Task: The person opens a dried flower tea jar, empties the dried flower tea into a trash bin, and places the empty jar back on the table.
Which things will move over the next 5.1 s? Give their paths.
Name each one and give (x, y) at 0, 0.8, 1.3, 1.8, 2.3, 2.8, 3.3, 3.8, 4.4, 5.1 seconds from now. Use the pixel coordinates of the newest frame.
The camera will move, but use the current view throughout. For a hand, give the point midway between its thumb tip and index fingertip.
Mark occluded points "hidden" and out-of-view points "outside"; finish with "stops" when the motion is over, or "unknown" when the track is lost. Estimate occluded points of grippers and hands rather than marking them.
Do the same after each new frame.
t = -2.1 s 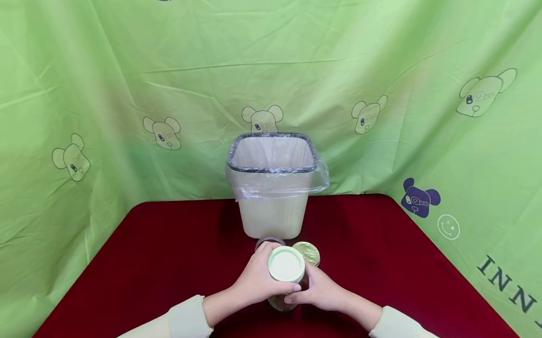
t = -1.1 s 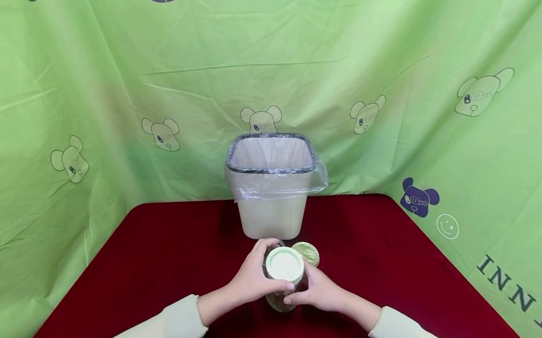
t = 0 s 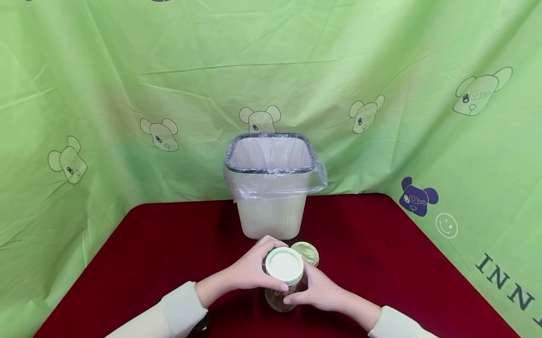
pale green jar lid: (285, 266) (284, 260) (276, 248) (257, 240) (241, 239) (235, 242) (239, 248) (240, 252) (239, 254) (237, 256)
clear ribbed glass jar: (283, 292) (283, 290) (283, 284) stops
left hand: (294, 271) (295, 264) (286, 252) (265, 240) (248, 238) (241, 243) (243, 250) (244, 254) (242, 260) (243, 242)

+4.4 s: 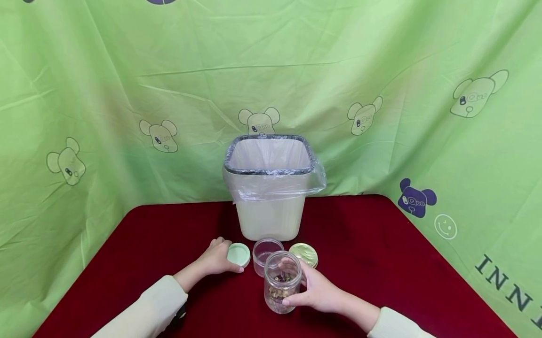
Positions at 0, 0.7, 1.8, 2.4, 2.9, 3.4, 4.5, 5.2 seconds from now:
clear ribbed glass jar: (282, 282) (282, 282) (282, 282) (283, 283) (283, 283) (283, 282) (316, 238) (343, 181)
dried flower tea: (282, 288) (282, 288) (282, 288) (282, 288) (282, 288) (282, 288) (313, 250) (341, 195)
left hand: (241, 262) (242, 244) (226, 166) (231, 154) (235, 154) stops
right hand: (287, 281) (287, 281) (287, 282) (287, 282) (287, 282) (287, 281) (321, 237) (350, 178)

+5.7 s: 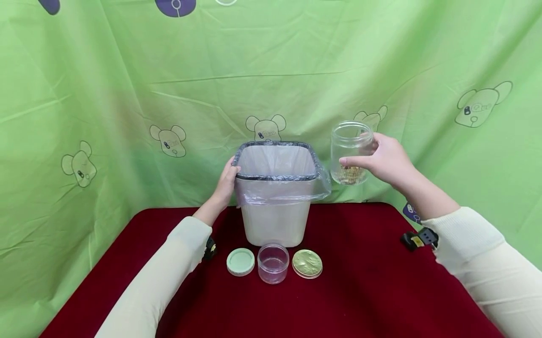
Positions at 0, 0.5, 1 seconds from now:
clear ribbed glass jar: (351, 153) (347, 136) (331, 128)
dried flower tea: (352, 173) (352, 156) hidden
right hand: (356, 152) (350, 135) (335, 130)

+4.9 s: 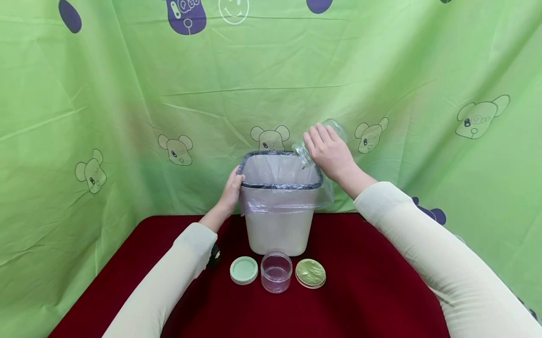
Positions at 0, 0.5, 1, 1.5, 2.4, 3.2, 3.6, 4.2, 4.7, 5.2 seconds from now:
clear ribbed glass jar: (320, 143) (318, 142) (316, 143) (315, 142) (314, 140) (311, 142) (311, 142) (306, 145) (303, 144) (302, 141)
right hand: (319, 138) (315, 139) (312, 140) (311, 140) (307, 142) (303, 145) (301, 145) (297, 150) stops

